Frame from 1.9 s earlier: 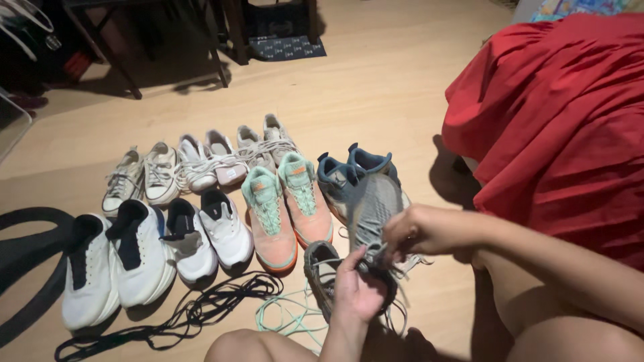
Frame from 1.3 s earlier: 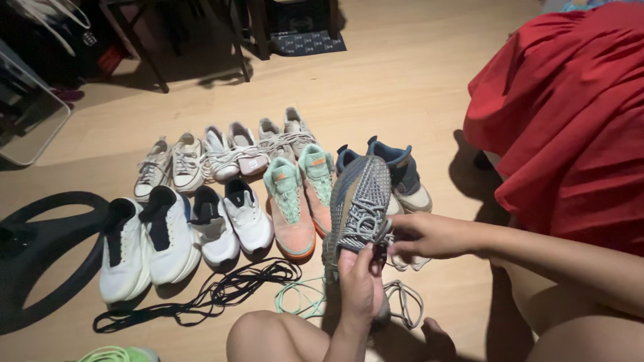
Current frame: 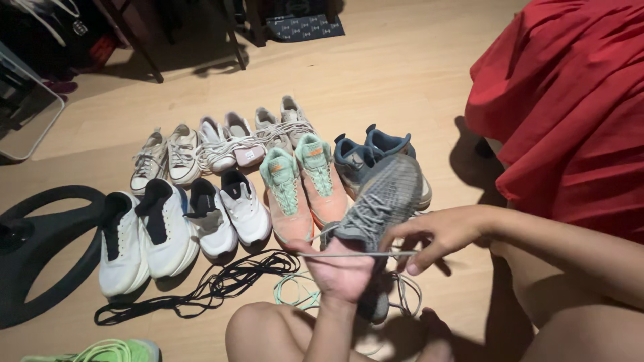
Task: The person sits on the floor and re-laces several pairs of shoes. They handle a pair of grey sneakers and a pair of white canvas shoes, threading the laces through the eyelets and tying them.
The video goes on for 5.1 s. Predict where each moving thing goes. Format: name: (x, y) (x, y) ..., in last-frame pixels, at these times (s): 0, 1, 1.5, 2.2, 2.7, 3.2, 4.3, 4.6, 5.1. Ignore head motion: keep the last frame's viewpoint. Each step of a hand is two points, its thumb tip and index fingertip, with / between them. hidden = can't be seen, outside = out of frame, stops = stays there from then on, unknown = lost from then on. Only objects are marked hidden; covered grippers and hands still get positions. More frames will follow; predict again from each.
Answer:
grey knit sneaker: (377, 206) (347, 203) (365, 214) (365, 204) (346, 220) (348, 230) (360, 247) (372, 236) (365, 231)
grey shoelace: (368, 226) (347, 211) (368, 189) (357, 221) (354, 236) (357, 233) (369, 241) (363, 242) (371, 240)
left hand: (291, 241)/(362, 201) (373, 235)/(367, 213) (350, 236)/(353, 214) (362, 251)/(367, 226) (323, 254)/(333, 229) (350, 261)/(352, 238) (363, 274)/(360, 253) (368, 275)/(367, 253) (341, 255)/(350, 229)
right hand: (414, 273)/(392, 261) (363, 192)/(366, 207) (430, 121)/(411, 122) (374, 244)/(381, 234) (490, 162)/(490, 188) (404, 237)/(399, 238) (436, 182)/(421, 160) (376, 265)/(377, 249) (437, 254)/(424, 263)

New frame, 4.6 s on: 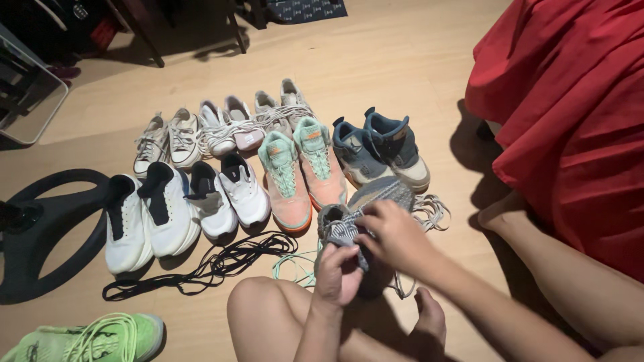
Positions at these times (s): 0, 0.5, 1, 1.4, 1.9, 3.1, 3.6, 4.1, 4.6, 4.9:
grey knit sneaker: (360, 213) (353, 208) (340, 212) (325, 205) (348, 220) (336, 232) (353, 226) (355, 205) (308, 205) (333, 204)
grey shoelace: (350, 218) (354, 214) (347, 214) (346, 214) (358, 216) (351, 220) (367, 218) (368, 213) (396, 213) (338, 202)
left hand: (355, 251)/(355, 229) (328, 231)/(338, 206) (343, 240)/(343, 227) (321, 235)/(320, 212) (367, 245)/(361, 227) (359, 252)/(351, 227) (373, 251)/(368, 233) (332, 228)/(335, 209) (290, 222)/(294, 205) (319, 221)/(319, 203)
right hand: (362, 241)/(363, 225) (418, 227)/(405, 236) (372, 224)/(373, 211) (431, 205)/(425, 190) (376, 216)/(372, 223) (378, 245)/(372, 231) (388, 226)/(390, 220) (427, 214)/(428, 230) (579, 220)/(560, 233) (382, 217)/(379, 208)

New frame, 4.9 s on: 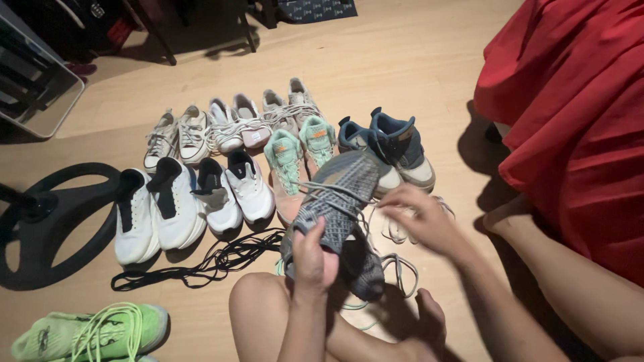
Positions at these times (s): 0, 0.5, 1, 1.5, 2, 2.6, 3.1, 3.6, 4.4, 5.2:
grey knit sneaker: (337, 201) (350, 204) (354, 202) (335, 198) (338, 194) (354, 205) (366, 204) (372, 195) (350, 209) (372, 200)
grey shoelace: (342, 199) (359, 202) (364, 203) (362, 225) (363, 219) (368, 203) (375, 201) (369, 206) (371, 210) (374, 206)
left hand: (322, 218)/(323, 200) (333, 220)/(336, 203) (336, 220)/(337, 201) (310, 213)/(315, 194) (316, 210)/(321, 192) (354, 223)/(355, 212) (350, 216)/(356, 205) (342, 204)/(359, 198) (363, 215)/(361, 201) (349, 207)/(360, 197)
right hand: (385, 215)/(383, 206) (387, 250)/(380, 244) (371, 220)/(378, 219) (401, 261)/(402, 253) (375, 235)/(374, 230) (372, 209)/(378, 204) (381, 212)/(386, 204) (380, 219)/(376, 205) (379, 219)/(380, 203) (379, 210)/(387, 206)

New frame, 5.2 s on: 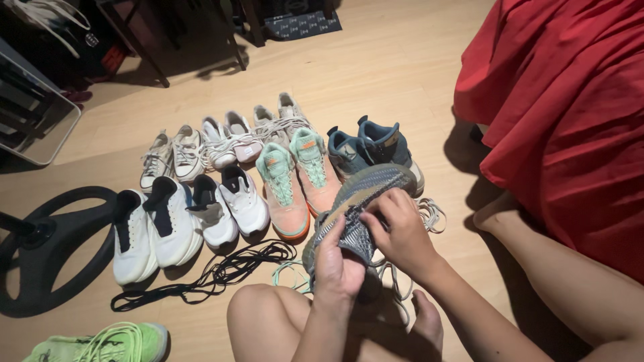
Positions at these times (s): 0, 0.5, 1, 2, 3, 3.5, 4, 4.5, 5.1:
grey knit sneaker: (359, 206) (344, 199) (314, 206) (344, 217) (342, 282) (310, 216) (296, 51) (314, 86) (314, 111)
grey knit sneaker: (370, 285) (370, 285) (370, 285) (370, 285) (365, 258) (310, 200) (304, 33) (324, 72) (336, 106)
grey shoelace: (362, 212) (371, 211) (385, 216) (419, 244) stops
left hand: (338, 214)/(348, 204) (318, 214)/(332, 197) (293, 224)/(304, 200) (352, 207)/(331, 207) (350, 253)/(344, 235) (336, 212)/(330, 193) (313, 76)/(317, 73) (325, 107)/(330, 103) (373, 259)/(373, 250)
right hand: (365, 215)/(372, 211) (373, 218)/(382, 215) (398, 238)/(412, 232) (377, 232)/(379, 223) (360, 263)/(356, 223) (337, 208)/(337, 199) (325, 73)/(318, 65) (332, 96)/(324, 89) (417, 255)/(412, 248)

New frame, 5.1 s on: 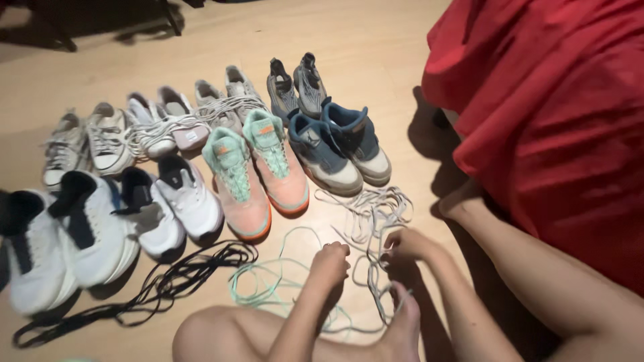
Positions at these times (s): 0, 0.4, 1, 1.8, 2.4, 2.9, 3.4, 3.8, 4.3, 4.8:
grey shoelace: (380, 236) (380, 236) (396, 249) (384, 229) (332, 188) (317, 258) (309, 207) (321, 272) (331, 315) (317, 284)
grey shoelace: (374, 287) (374, 287) (368, 286) (311, 183) (305, 196) (310, 240) (307, 183) (317, 236) (328, 258) (320, 238)
left hand: (347, 264)/(347, 253) (352, 267)/(356, 257) (349, 249)/(348, 249) (211, 155)/(209, 149) (237, 172)/(241, 173) (288, 175)/(294, 182) (231, 133)/(243, 134) (269, 141)/(277, 155) (288, 151)/(300, 160) (276, 161)/(289, 167)
right hand: (391, 255)/(386, 247) (401, 270)/(402, 267) (372, 258)/(375, 258) (370, 196)/(368, 210) (346, 165)/(346, 180) (339, 255)/(341, 251) (360, 221)/(359, 223) (339, 210)/(340, 205) (305, 198)/(322, 189) (320, 219)/(325, 209)

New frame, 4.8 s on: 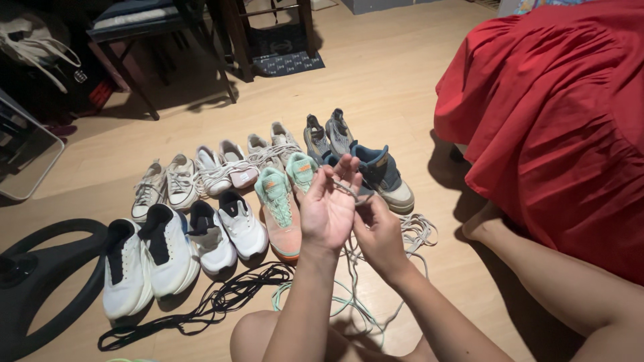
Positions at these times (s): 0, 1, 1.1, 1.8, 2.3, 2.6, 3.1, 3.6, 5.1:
grey shoelace: (352, 231) (361, 249) (360, 244) (328, 199) (318, 171) (321, 188) (353, 160) (336, 163) (312, 124)
grey shoelace: (351, 239) (358, 254) (357, 249) (324, 205) (315, 177) (318, 191) (350, 163) (334, 166) (310, 124)
left hand: (319, 170)/(329, 172) (350, 183)/(355, 176) (352, 182)/(359, 175) (283, 214)/(286, 222) (310, 236)/(306, 239) (313, 193)/(320, 176) (329, 194)/(336, 193) (329, 110)/(349, 121) (168, 180)/(161, 175)
right hand: (352, 210)/(355, 204) (368, 189)/(358, 187) (359, 189)/(352, 189) (361, 152)/(354, 166) (317, 117)/(309, 126) (318, 156)/(297, 151) (400, 81)/(390, 75) (328, 171)/(327, 145) (205, 172)/(201, 164)

